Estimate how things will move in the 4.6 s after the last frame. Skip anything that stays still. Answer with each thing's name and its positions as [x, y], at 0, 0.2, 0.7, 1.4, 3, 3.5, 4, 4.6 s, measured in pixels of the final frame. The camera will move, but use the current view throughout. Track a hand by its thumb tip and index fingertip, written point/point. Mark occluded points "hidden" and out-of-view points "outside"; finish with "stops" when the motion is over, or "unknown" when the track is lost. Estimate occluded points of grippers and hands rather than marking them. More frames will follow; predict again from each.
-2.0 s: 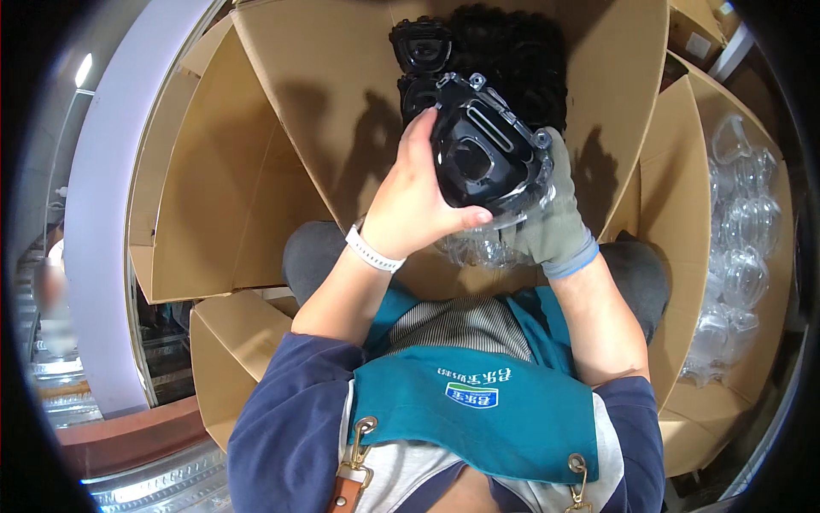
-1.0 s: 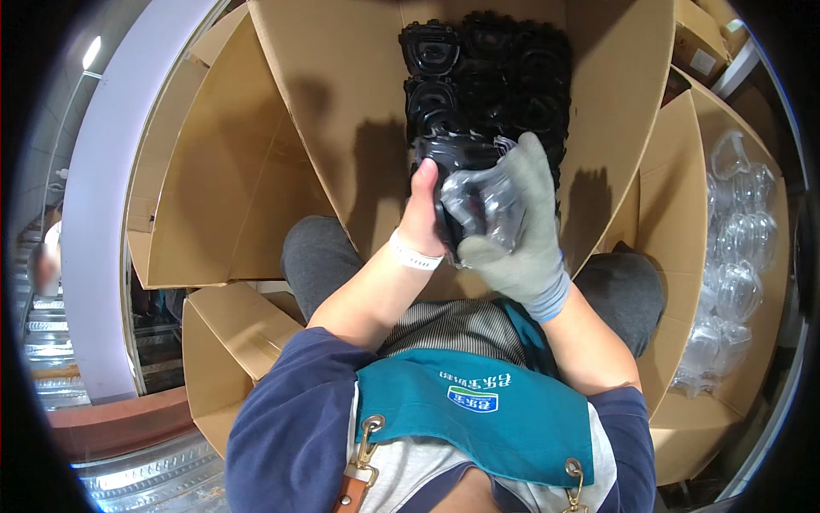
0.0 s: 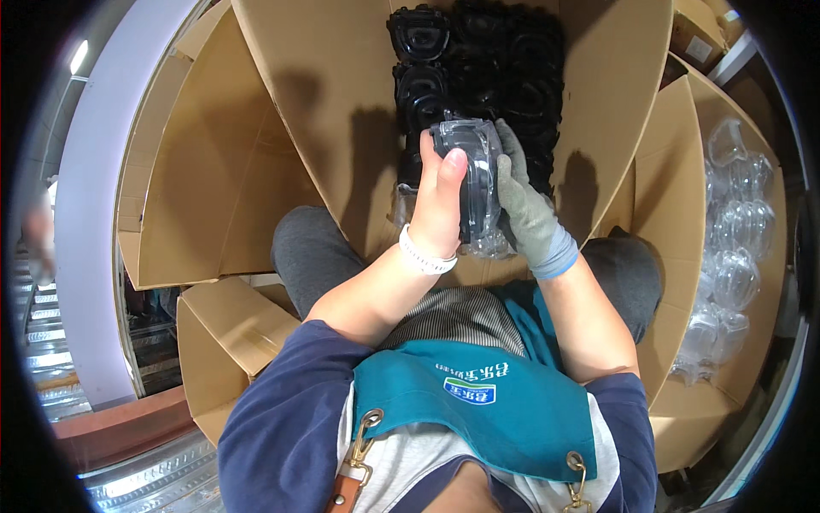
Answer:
black plastic mask frame: [469, 183] [472, 179] [473, 153] [454, 156] [442, 174] [78, 164] hidden hidden
clear plastic mask cover: [484, 183] [490, 179] [467, 137] [445, 153] [439, 201] [59, 170] hidden hidden
clear plastic mask cover: hidden hidden hidden hidden hidden [445, 160] [445, 160] [471, 144]
left hand: [438, 145]/[476, 134] [447, 136]/[469, 124] [386, 109]/[434, 98] [344, 125]/[390, 106] [344, 141]/[383, 148] [80, 181]/[81, 186] [330, 151]/[323, 130] [455, 121]/[452, 120]
right hand: [499, 152]/[493, 125] [501, 151]/[502, 126] [447, 197]/[532, 137] [517, 156]/[501, 132] [458, 260]/[507, 161] [610, 142]/[593, 117] [599, 135]/[581, 117] [553, 116]/[559, 107]

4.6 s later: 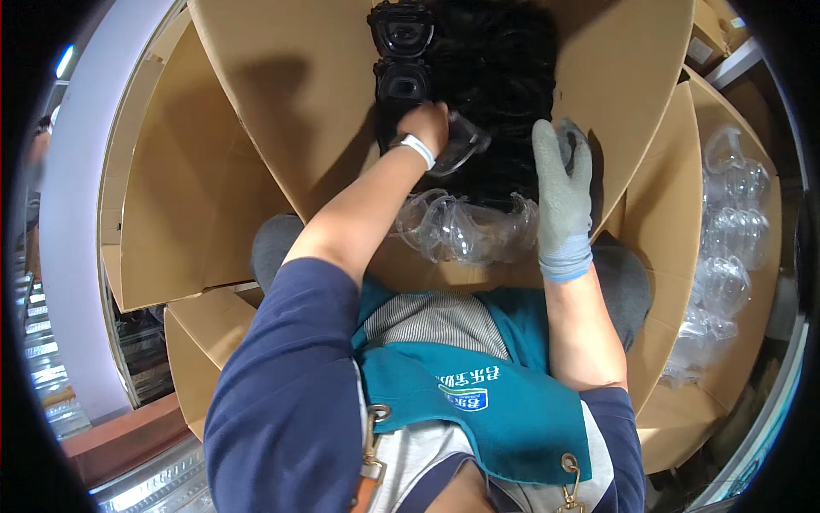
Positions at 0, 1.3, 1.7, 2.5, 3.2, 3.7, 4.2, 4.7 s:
black plastic mask frame: hidden [450, 197] [429, 135] [310, 186] [340, 179] [409, 147] [351, 166] [346, 169]
clear plastic mask cover: [457, 144] [495, 218] [492, 155] [384, 167] [361, 170] [412, 135] [357, 178] [355, 191]
left hand: [441, 121]/[438, 119] [445, 167]/[458, 151] [420, 154]/[388, 99] [265, 176]/[339, 106] [299, 161]/[354, 110] [334, 142]/[373, 135] [293, 133]/[313, 118] [274, 142]/[296, 145]
right hand: [547, 127]/[553, 114] [473, 210]/[466, 184] [453, 177]/[469, 120] [346, 219]/[445, 101] [365, 152]/[379, 97] [394, 163]/[476, 100] [394, 202]/[392, 180] [408, 162]/[400, 154]

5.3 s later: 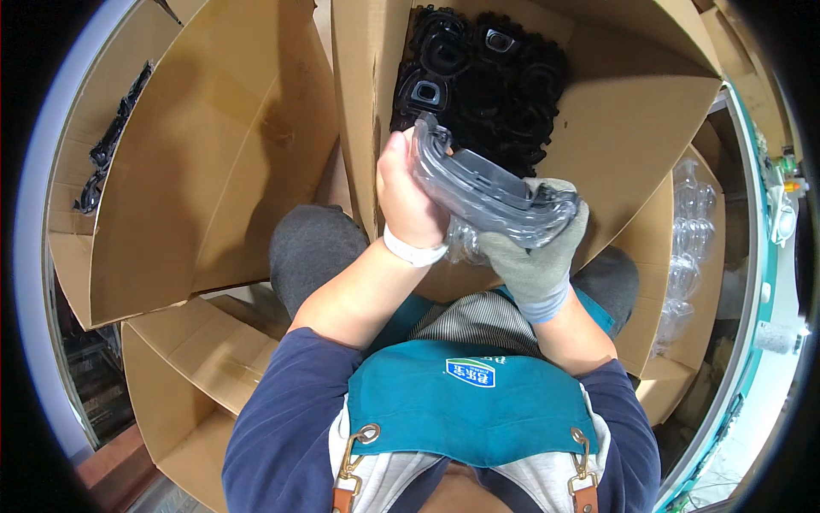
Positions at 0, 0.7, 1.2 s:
black plastic mask frame: [493, 186] [476, 185] [487, 209]
clear plastic mask cover: [489, 205] [458, 172] [474, 237]
left hand: [378, 134]/[430, 151] [420, 125]/[440, 148] [393, 185]/[428, 174]
right hand: [470, 245]/[535, 187] [468, 247]/[496, 211] [486, 301]/[546, 180]

